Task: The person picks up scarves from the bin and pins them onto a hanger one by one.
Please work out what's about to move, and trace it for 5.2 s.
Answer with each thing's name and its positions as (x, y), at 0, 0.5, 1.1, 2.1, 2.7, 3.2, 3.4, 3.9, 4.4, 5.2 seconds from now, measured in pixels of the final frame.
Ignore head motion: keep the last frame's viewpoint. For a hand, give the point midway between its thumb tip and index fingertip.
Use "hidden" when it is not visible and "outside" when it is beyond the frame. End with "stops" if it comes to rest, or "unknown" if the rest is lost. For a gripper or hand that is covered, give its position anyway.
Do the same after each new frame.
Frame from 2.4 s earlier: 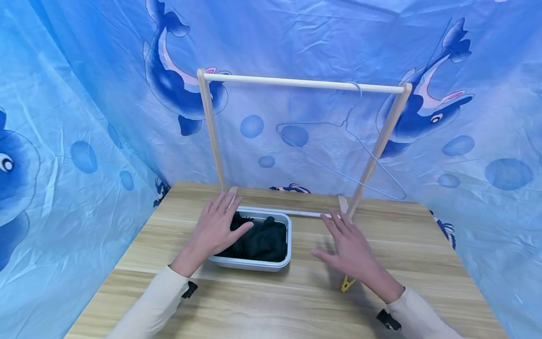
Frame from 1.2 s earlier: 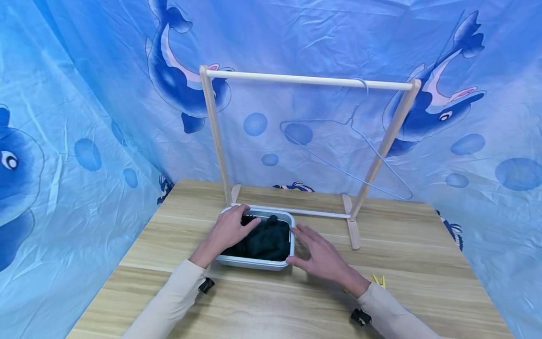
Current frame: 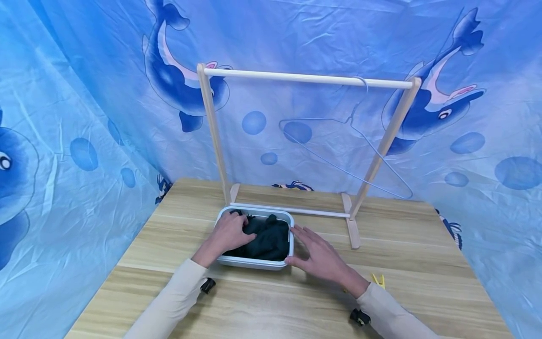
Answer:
dark green scarf: (260, 238) (260, 238) (259, 236) (260, 228) (261, 225) (258, 222) (255, 220) (253, 214) stops
left hand: (245, 233) (241, 234) (242, 230) (245, 214) (241, 206) (241, 195) (240, 191) (235, 181) (233, 176) (233, 173)

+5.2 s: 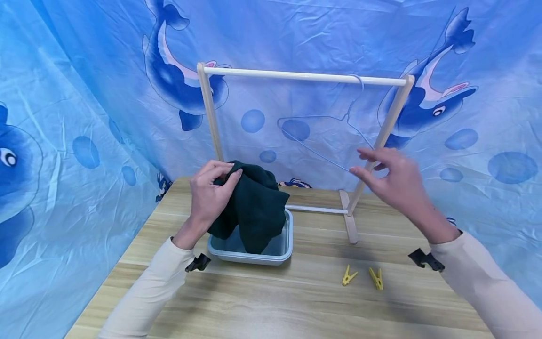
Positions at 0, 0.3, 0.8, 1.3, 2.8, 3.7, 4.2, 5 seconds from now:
dark green scarf: (251, 205) (252, 205) (254, 205) (256, 206) (259, 203) (262, 207) (268, 212) (271, 214)
light blue wire hanger: (346, 121) (346, 121) (346, 121) (347, 122) (351, 117) (325, 145) (314, 157) (293, 164)
left hand: (233, 170) (235, 169) (239, 170) (241, 171) (240, 170) (242, 174) (246, 172) (254, 171)
right hand: (351, 160) (366, 146) (367, 143) (368, 145) (379, 140) (350, 169) (338, 178) (316, 184)

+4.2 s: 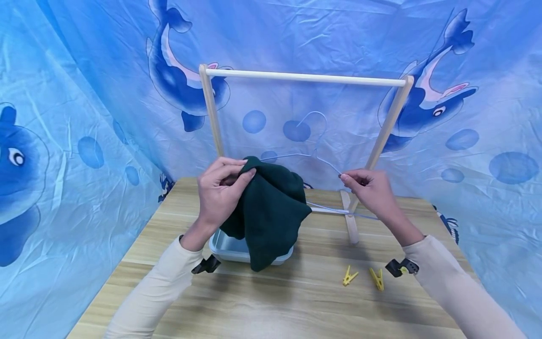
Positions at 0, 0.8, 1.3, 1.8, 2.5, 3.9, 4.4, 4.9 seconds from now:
dark green scarf: (268, 211) (271, 212) (276, 216) (278, 220) (275, 219) (284, 226) (277, 224) (278, 225)
light blue wire hanger: (314, 156) (293, 163) (285, 164) (280, 164) (275, 157) (275, 153) (272, 155) (266, 152)
left hand: (246, 171) (254, 170) (262, 172) (268, 177) (266, 176) (275, 212) (276, 191) (280, 190)
right hand: (338, 178) (316, 184) (311, 186) (307, 187) (308, 180) (308, 175) (306, 177) (301, 173)

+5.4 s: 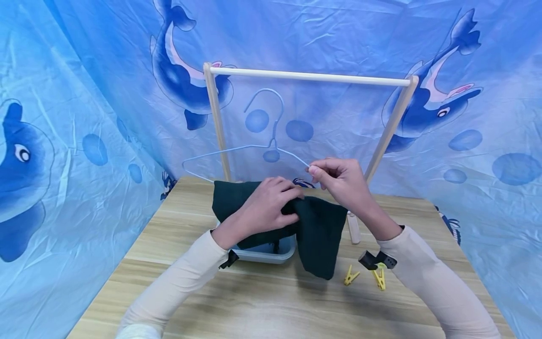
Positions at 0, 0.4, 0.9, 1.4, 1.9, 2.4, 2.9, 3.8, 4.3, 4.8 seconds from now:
dark green scarf: (286, 230) (286, 229) (285, 220) (289, 218) (291, 218) (292, 220) (288, 222) (279, 213) stops
light blue wire hanger: (273, 148) (270, 153) (277, 146) (282, 146) (287, 145) (289, 148) (287, 152) (295, 144) (299, 140) (300, 139)
left hand: (297, 207) (297, 200) (282, 196) (240, 197) (230, 208) (235, 206) (233, 193) (212, 182) (207, 180) (204, 180)
right hand: (305, 170) (305, 174) (310, 169) (316, 168) (321, 169) (321, 171) (319, 173) (325, 169) (330, 164) (331, 163)

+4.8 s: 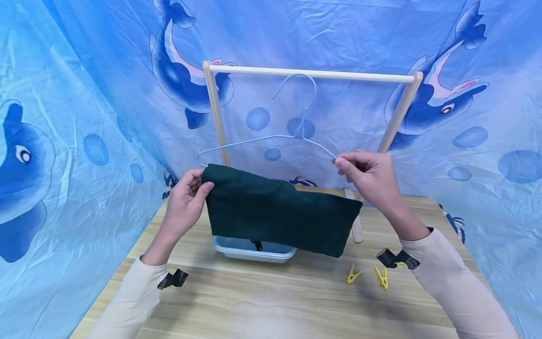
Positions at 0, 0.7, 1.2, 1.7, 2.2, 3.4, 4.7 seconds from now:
dark green scarf: (278, 214) (284, 214) (283, 224) (285, 221) (287, 229) (282, 232) (286, 225)
light blue wire hanger: (301, 137) (298, 143) (294, 142) (290, 149) (288, 145) (282, 145) (292, 144)
left hand: (205, 179) (248, 191) (301, 200) (298, 197) (310, 207) (322, 211) (271, 198)
right hand: (332, 162) (331, 164) (327, 164) (324, 170) (323, 168) (317, 167) (325, 166)

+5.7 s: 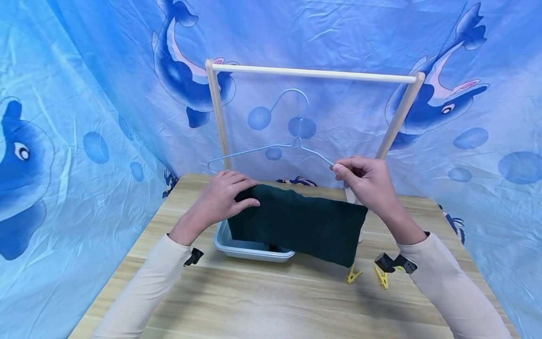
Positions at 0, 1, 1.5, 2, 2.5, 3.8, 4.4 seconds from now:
dark green scarf: (293, 223) (292, 225) (290, 221) (289, 224) (289, 223) (286, 214) (280, 207)
light blue wire hanger: (297, 146) (294, 151) (293, 149) (293, 151) (294, 151) (295, 143) (289, 134)
left hand: (253, 194) (255, 188) (243, 179) (237, 159) (235, 163) (231, 154) (225, 146)
right hand: (330, 167) (329, 171) (327, 169) (327, 169) (328, 169) (350, 165) (391, 204)

